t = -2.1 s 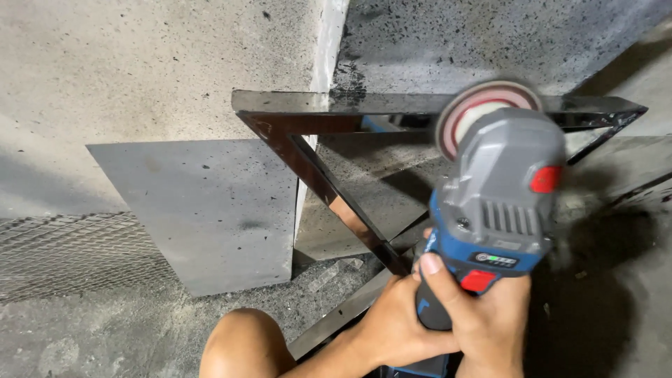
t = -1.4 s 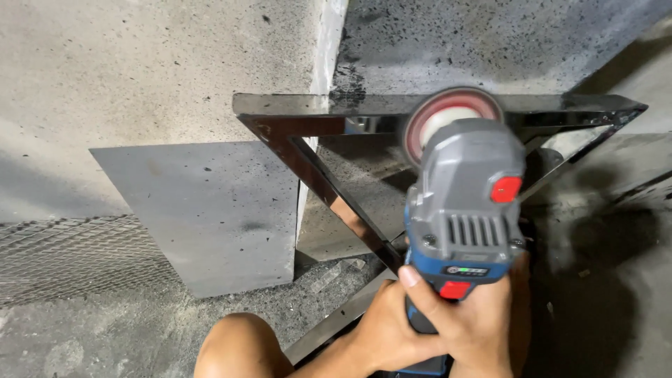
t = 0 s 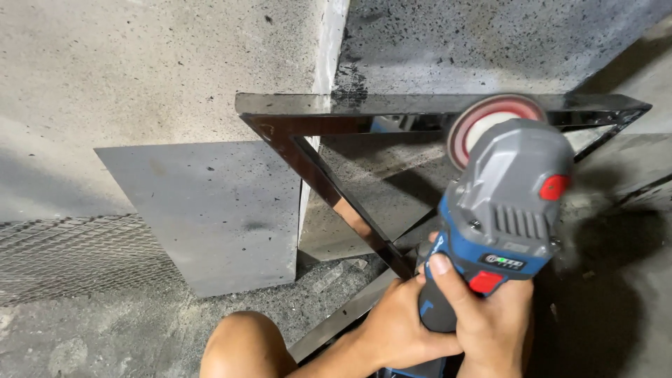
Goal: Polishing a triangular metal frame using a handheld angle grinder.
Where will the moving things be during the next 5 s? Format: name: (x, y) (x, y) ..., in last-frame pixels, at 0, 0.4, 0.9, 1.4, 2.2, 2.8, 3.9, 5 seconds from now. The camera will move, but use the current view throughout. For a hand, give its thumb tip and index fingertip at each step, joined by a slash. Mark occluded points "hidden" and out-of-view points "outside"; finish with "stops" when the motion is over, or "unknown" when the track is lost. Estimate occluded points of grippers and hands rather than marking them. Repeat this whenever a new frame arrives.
blue and gray cordless angle grinder: (498, 235) (470, 242) (455, 243) (474, 241) (498, 244) (499, 239) (529, 232) (535, 228)
left hand: (466, 335)/(454, 294) (468, 329)/(463, 282) (466, 323)/(463, 273) (470, 324)/(466, 277) (479, 327)/(465, 271) (476, 328)/(463, 282) (497, 330)/(482, 284) (495, 328)/(475, 298)
right hand: (436, 259)/(445, 235) (418, 269)/(437, 242) (410, 269)/(431, 252) (421, 265)/(434, 240) (444, 264)/(449, 239) (440, 261)/(450, 238) (469, 253)/(479, 228) (473, 247)/(482, 225)

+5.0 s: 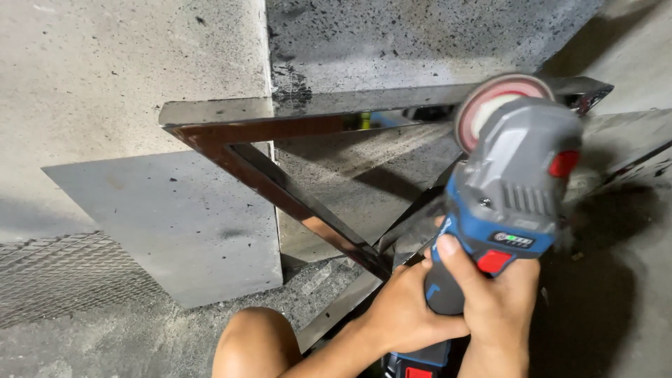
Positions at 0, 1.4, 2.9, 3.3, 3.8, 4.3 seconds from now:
blue and gray cordless angle grinder: (504, 216) (454, 237) (510, 225) (473, 233) (443, 245) (459, 237)
left hand: (471, 321)/(453, 291) (472, 316)/(468, 268) (480, 325)/(464, 300) (482, 320)/(471, 270) stops
right hand: (443, 240)/(452, 218) (411, 264)/(429, 250) (454, 249)/(457, 229) (426, 260)/(438, 243) (407, 273)/(423, 260) (415, 263)/(434, 249)

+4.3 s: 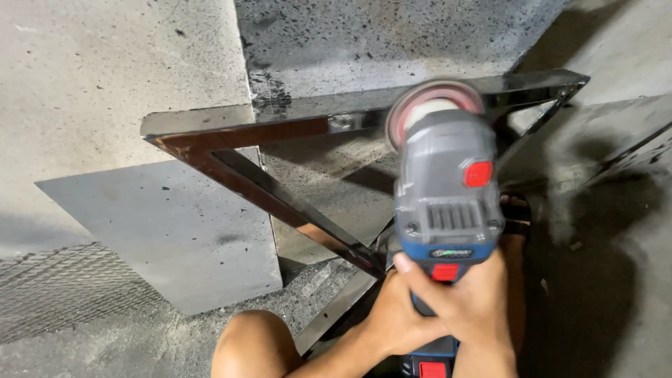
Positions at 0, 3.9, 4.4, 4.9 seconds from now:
blue and gray cordless angle grinder: (446, 231) (544, 237) (521, 228) (510, 231)
right hand: (403, 259)/(422, 244) (489, 229)/(500, 237) (489, 229)/(484, 249) (475, 229)/(477, 244)

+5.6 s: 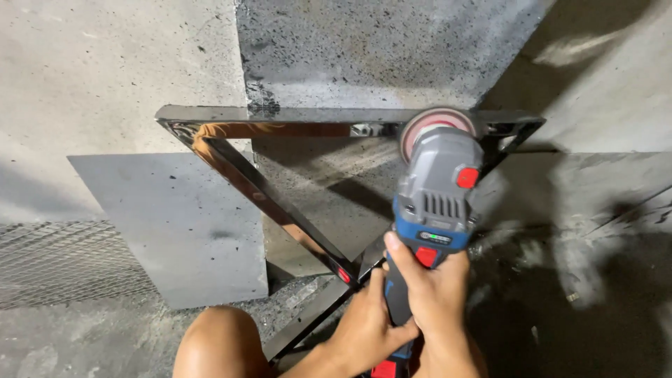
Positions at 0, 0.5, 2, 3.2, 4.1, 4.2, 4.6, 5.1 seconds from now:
blue and gray cordless angle grinder: (430, 235) (421, 243) (418, 240) (451, 227) (442, 224) (454, 222) (427, 235) (428, 236)
left hand: (419, 321)/(396, 279) (422, 322)/(394, 279) (415, 321)/(387, 277) (441, 325)/(405, 278) (432, 322)/(397, 263) (430, 322)/(401, 268) (430, 321)/(396, 268) (434, 318)/(399, 268)
right hand: (393, 235)/(401, 235) (380, 248)/(393, 242) (377, 245)/(388, 243) (414, 234)/(415, 226) (402, 229)/(405, 222) (415, 226)/(417, 221) (392, 241)/(405, 235) (393, 242)/(406, 238)

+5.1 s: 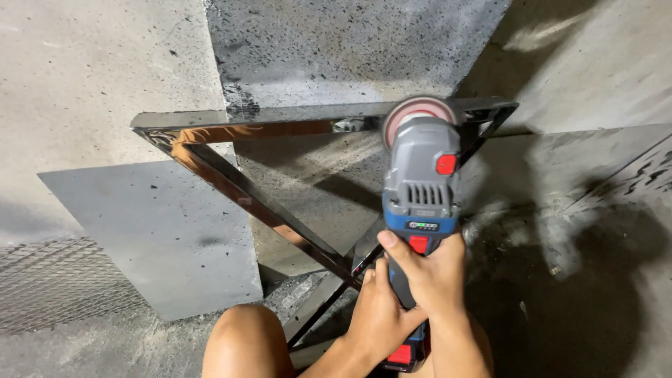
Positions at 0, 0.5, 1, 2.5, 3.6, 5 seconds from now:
left hand: (432, 302)/(394, 258) (433, 300)/(397, 254) (433, 303)/(397, 262) (421, 295)/(385, 258) (422, 292)/(383, 251) (417, 290)/(380, 246)
right hand: (387, 232)/(400, 227) (399, 230)/(408, 228) (387, 239)/(402, 236) (379, 235)/(386, 230) (378, 236)/(390, 235) (378, 233)/(386, 225)

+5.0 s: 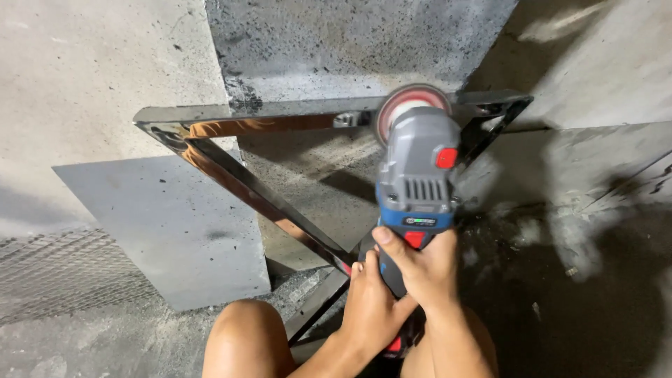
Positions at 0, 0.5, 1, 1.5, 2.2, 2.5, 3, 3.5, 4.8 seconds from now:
blue and gray cordless angle grinder: (416, 218) (430, 213) (435, 210) (447, 209) (437, 218) (454, 218) (463, 218) (452, 218) (445, 221)
left hand: (421, 287)/(384, 241) (422, 285)/(388, 245) (435, 295)/(401, 253) (440, 296)/(403, 249) (449, 294)/(416, 265) (452, 296)/(417, 257) (461, 297)/(428, 259) (456, 294)/(416, 258) (449, 296)/(409, 255)
right hand: (380, 228)/(389, 220) (391, 221)/(395, 221) (397, 219)/(405, 217) (405, 217)/(410, 209) (405, 227)/(416, 222) (418, 225)/(423, 223) (428, 222)/(433, 221) (419, 227)/(417, 218) (411, 229)/(415, 224)

